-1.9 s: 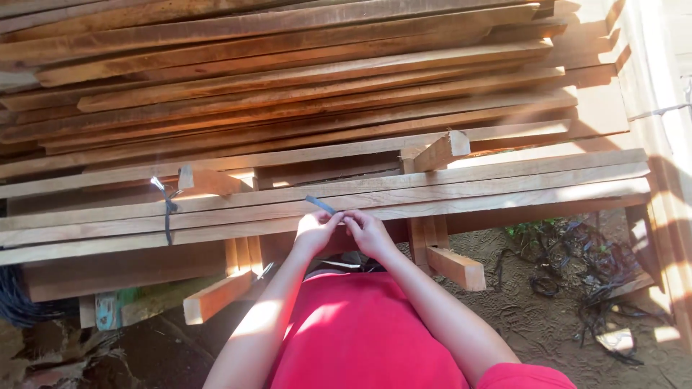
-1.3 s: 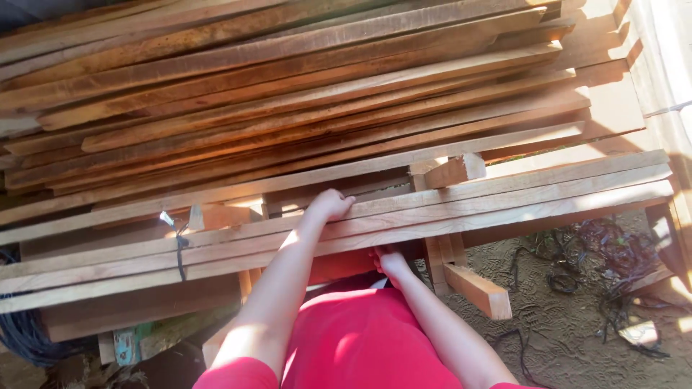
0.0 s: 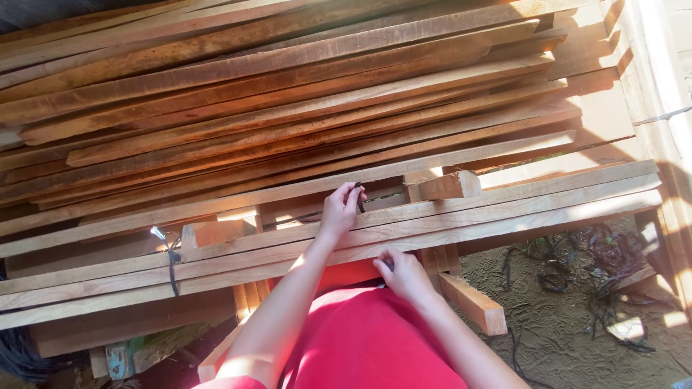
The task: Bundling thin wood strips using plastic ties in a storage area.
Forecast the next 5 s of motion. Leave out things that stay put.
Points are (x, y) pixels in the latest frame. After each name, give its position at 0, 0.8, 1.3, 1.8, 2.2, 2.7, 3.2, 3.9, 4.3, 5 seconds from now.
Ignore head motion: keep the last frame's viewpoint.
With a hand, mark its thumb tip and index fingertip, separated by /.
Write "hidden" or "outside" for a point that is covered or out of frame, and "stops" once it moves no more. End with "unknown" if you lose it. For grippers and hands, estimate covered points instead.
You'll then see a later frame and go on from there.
black plastic tie strip: (360, 201) (376, 233) (366, 205) (373, 217) (367, 221) (364, 208) (359, 205) (359, 208) (373, 212) (370, 211)
left hand: (357, 190)/(365, 191) (366, 216)/(371, 211) (365, 208)/(368, 208) (360, 208)/(364, 211) (362, 215)/(365, 218) (360, 212)/(363, 213) (357, 217)/(357, 216) (353, 225)/(350, 223) (347, 211)/(342, 219) (354, 215)/(349, 223)
right hand: (379, 266)/(380, 263) (367, 213)/(366, 215) (392, 253)/(396, 263) (375, 182)/(373, 196) (364, 180)/(362, 192) (368, 234)/(368, 228) (352, 235)/(361, 212) (362, 221)/(361, 215) (373, 232)/(368, 230) (371, 225)/(368, 227)

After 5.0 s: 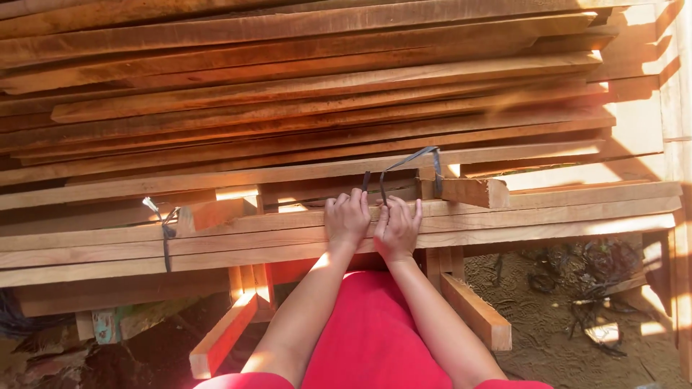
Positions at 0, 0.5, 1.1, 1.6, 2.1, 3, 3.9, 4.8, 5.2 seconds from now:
black plastic tie strip: (383, 190) (385, 179) (389, 180) (381, 176) (370, 164) (380, 193) (380, 180) (377, 185) (366, 176)
left hand: (365, 194)/(359, 201) (365, 198)/(359, 204) (373, 183)/(372, 191) (372, 181)/(378, 184) (374, 181)/(378, 181) (371, 187)/(375, 191) (376, 190)/(381, 195) (363, 177)/(369, 184) (365, 181)/(371, 184)
right hand: (383, 206)/(380, 208) (387, 188)/(381, 189) (389, 195)/(383, 194) (383, 186)/(380, 180) (373, 191)/(369, 194) (384, 205)/(372, 204) (392, 158)/(398, 150) (379, 206)/(379, 192) (372, 194)/(369, 189)

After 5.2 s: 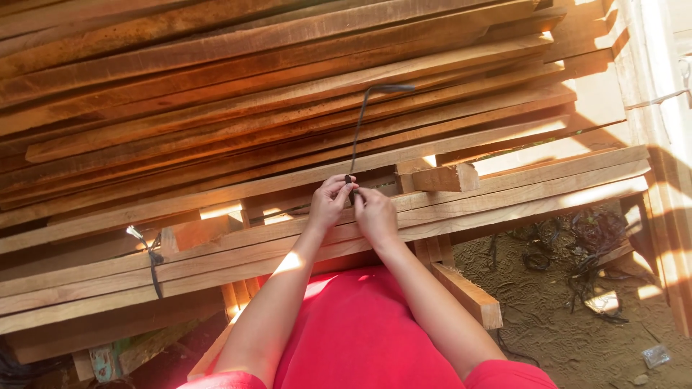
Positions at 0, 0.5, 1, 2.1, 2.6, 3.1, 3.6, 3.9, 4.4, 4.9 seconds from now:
black plastic tie strip: (351, 180) (354, 183) (363, 189) (360, 197) (358, 192) (357, 197) (358, 187) (351, 190) (346, 194) (347, 186)
left hand: (350, 185)/(357, 187) (346, 172)/(340, 171) (364, 188)/(365, 186) (361, 182)/(366, 184) (354, 174)/(359, 178) (354, 172)/(359, 177) (363, 181)/(367, 190) (352, 190)/(354, 199) (349, 197)/(356, 210) (353, 190)/(352, 203)
right hand: (358, 197)/(355, 193) (356, 193)/(354, 205) (369, 185)/(362, 191) (367, 213)/(360, 208) (366, 199)/(360, 196) (362, 222)/(360, 222) (368, 209)/(365, 214) (362, 191)/(365, 196) (365, 192)/(364, 205) (368, 205)/(363, 217)

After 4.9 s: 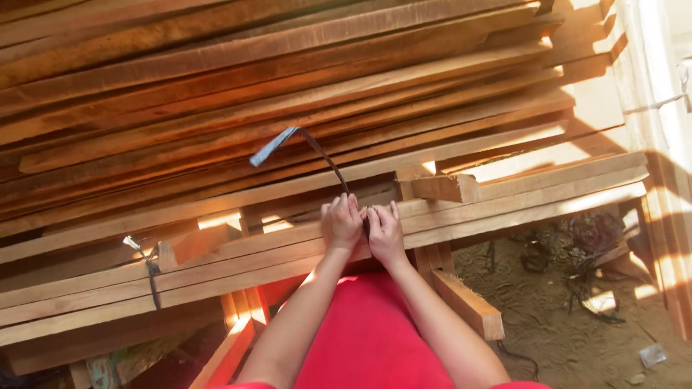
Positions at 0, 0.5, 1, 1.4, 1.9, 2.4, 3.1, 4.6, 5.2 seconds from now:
black plastic tie strip: (347, 191) (361, 204) (357, 197) (353, 201) (358, 203) (355, 204) (355, 203) (359, 202) (369, 200)
left hand: (353, 195)/(353, 208) (360, 178)/(363, 189) (350, 175)/(357, 191) (353, 198)/(361, 207) (353, 201)/(352, 205) (347, 181)/(352, 199) (347, 177)/(355, 191) (361, 198)/(363, 203) (358, 212)/(367, 203)
right hand: (369, 210)/(364, 222) (365, 228)/(364, 233) (366, 223)/(366, 232) (367, 217)/(365, 228) (366, 221)/(363, 232) (366, 218)/(363, 228) (363, 190)/(359, 202) (359, 224)/(358, 216) (370, 210)/(374, 209)

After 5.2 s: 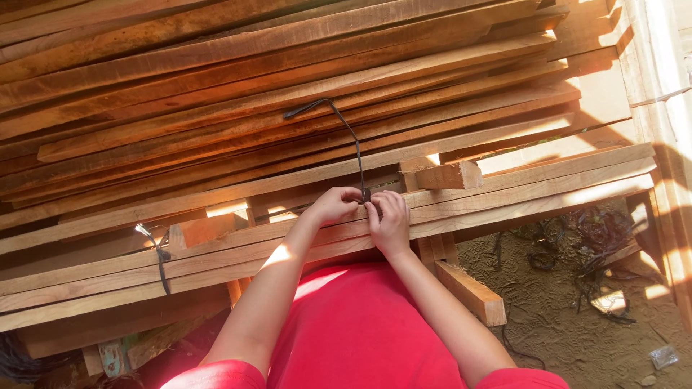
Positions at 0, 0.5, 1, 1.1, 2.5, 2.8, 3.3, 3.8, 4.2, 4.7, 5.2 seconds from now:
left hand: (355, 208)/(364, 199) (355, 190)/(357, 188) (333, 174)/(334, 170) (333, 174)/(334, 170) (360, 196)/(361, 192) (359, 196)/(359, 194) (358, 193)/(356, 192) (362, 194)/(358, 192) (361, 185)/(358, 186) (349, 176)/(354, 181) (345, 171)/(352, 176)
right hand: (366, 204)/(369, 203) (380, 216)/(382, 215) (372, 221)/(370, 222) (374, 219)/(370, 221) (366, 190)/(369, 196) (368, 202)/(359, 191) (369, 205)/(369, 192) (368, 208)/(362, 206) (365, 200)/(358, 189) (361, 211)/(361, 219) (364, 222)/(360, 226)

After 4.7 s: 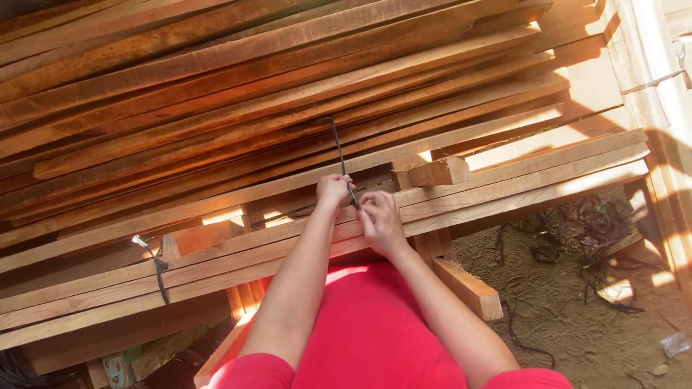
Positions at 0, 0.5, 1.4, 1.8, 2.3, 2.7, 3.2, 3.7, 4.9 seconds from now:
left hand: (346, 176)/(351, 181) (342, 171)/(350, 176) (352, 162)/(358, 167) (347, 166)/(352, 168) (336, 161)/(344, 162) (361, 203)/(358, 209) (358, 188)/(359, 191) (349, 185)/(349, 189) (347, 207)/(352, 203)
right hand: (358, 211)/(359, 219) (361, 222)/(358, 226) (366, 212)/(363, 223) (363, 229)/(363, 229) (364, 229)/(364, 227) (363, 228)/(363, 227) (362, 226)/(361, 227) (366, 192)/(358, 195) (362, 200)/(356, 202)

